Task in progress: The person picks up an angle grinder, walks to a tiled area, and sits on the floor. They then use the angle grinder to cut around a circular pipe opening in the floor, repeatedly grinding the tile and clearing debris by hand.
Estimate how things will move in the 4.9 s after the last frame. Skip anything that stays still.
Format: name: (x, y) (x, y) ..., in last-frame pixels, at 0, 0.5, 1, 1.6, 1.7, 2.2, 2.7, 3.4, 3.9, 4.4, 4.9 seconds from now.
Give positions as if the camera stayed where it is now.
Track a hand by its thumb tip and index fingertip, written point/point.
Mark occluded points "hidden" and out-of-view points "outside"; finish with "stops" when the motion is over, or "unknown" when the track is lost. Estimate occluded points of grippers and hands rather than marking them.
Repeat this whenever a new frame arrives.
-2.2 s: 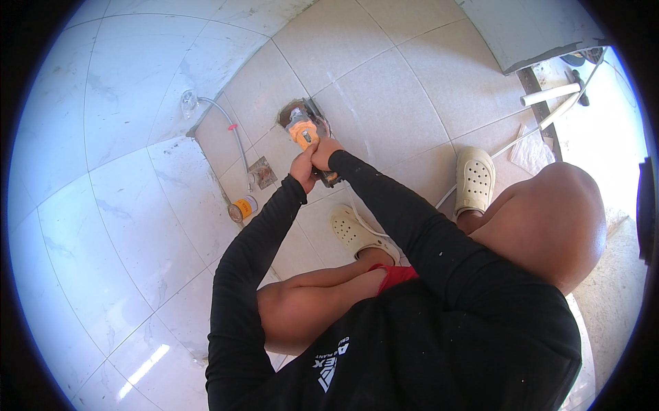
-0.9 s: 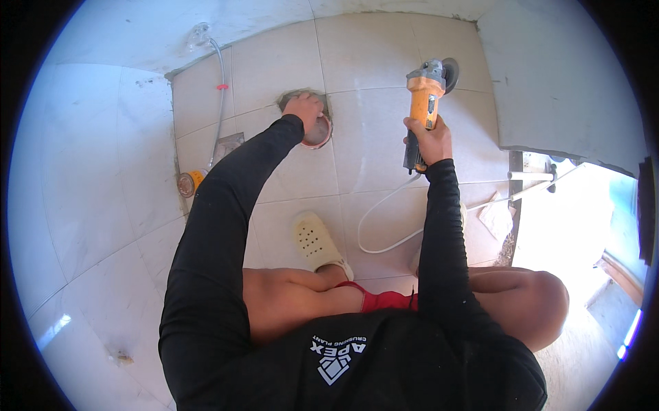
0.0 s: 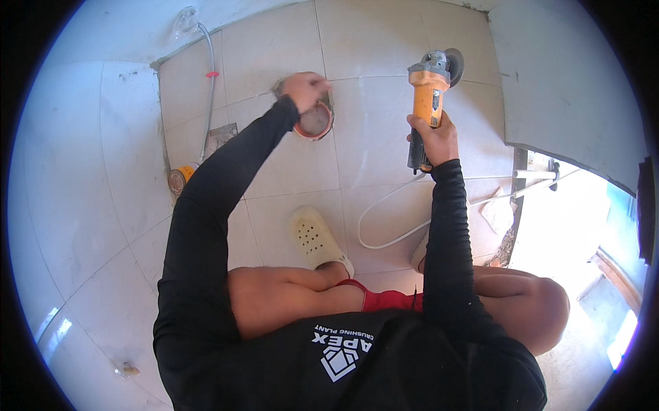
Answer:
orange angle grinder: (427, 107) (422, 110) (424, 112) (337, 119) (319, 127) (306, 139) stops
left hand: (324, 83)/(322, 84) (318, 95)/(315, 94) (321, 97)/(318, 96) (314, 137)/(324, 146) (312, 135)/(329, 139) (311, 140)/(323, 142) stops
right hand: (412, 117)/(422, 118) (407, 122)/(417, 124) (408, 124)/(418, 127) (331, 141)/(353, 126) (317, 148)/(338, 134) (311, 155)/(323, 144) (313, 156)/(324, 145) (313, 157)/(326, 146) (314, 158)/(326, 147) (314, 156)/(327, 147) (310, 155)/(322, 145)

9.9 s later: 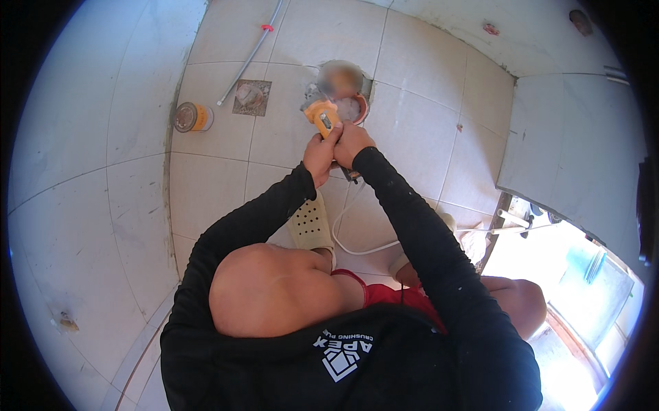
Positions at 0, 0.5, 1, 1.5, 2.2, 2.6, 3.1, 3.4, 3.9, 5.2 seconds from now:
orange angle grinder: (327, 122) (329, 125) (331, 125) (329, 126) (325, 133) (325, 129) (327, 131) (320, 129) (314, 125) (314, 124)
right hand: (332, 137)/(340, 130) (334, 141)/(342, 133) (334, 142)/(342, 134) (332, 143)/(342, 134) (328, 146)/(339, 140) (328, 145)/(339, 137) (330, 146)/(342, 141) (320, 146)/(334, 141) (311, 143)/(326, 140) (308, 139)/(324, 139)

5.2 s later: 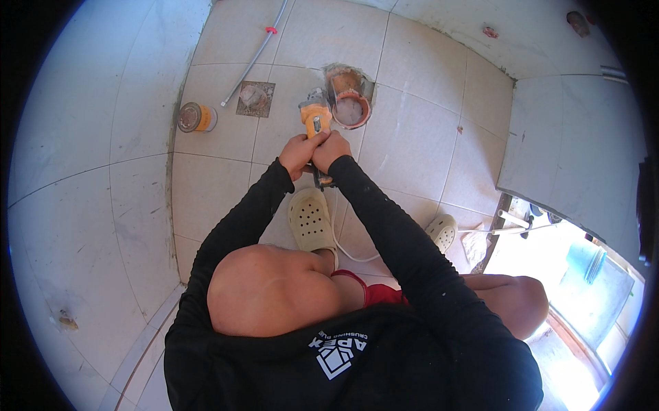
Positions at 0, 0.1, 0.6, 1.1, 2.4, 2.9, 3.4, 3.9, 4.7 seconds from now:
orange angle grinder: (317, 125) (317, 126) (317, 124) (318, 124) (317, 124) (319, 111) (356, 118) (378, 123) (343, 112)
left hand: (325, 129)/(324, 142) (325, 128)/(324, 142) (325, 126)/(324, 141) (325, 127)/(324, 141) (326, 127)/(324, 141) (328, 116)/(323, 125) (365, 132)/(353, 127) (398, 141)/(357, 133) (352, 110)/(331, 117)
right hand: (311, 140)/(326, 140) (311, 140)/(326, 140) (313, 142)/(327, 138) (310, 138)/(324, 140) (311, 138)/(325, 139) (314, 129)/(328, 123) (347, 135)/(354, 126) (372, 133)/(366, 130) (332, 129)/(342, 119)

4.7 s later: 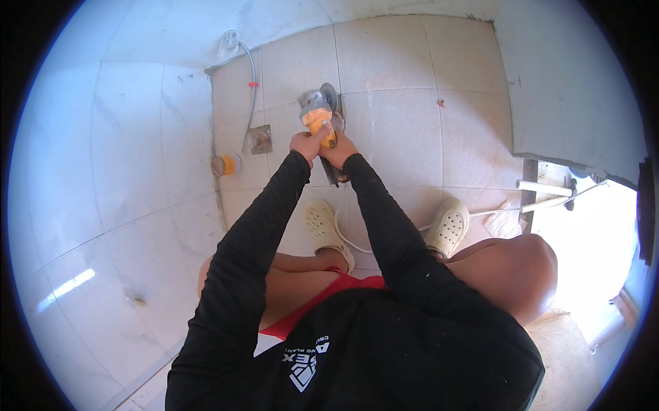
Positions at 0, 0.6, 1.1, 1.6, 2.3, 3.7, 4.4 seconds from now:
orange angle grinder: (323, 129) (365, 132) (373, 126) (372, 125) (370, 125) (366, 123) (364, 123)
left hand: (326, 126)/(320, 136) (371, 139)/(355, 134) (379, 132)/(372, 142) (378, 128)/(375, 139) (377, 127)/(373, 138) (373, 124)/(369, 134) (372, 123)/(368, 136)
right hand: (313, 148)/(328, 135) (358, 146)/(371, 136) (372, 145)/(379, 138) (371, 143)/(377, 137) stops

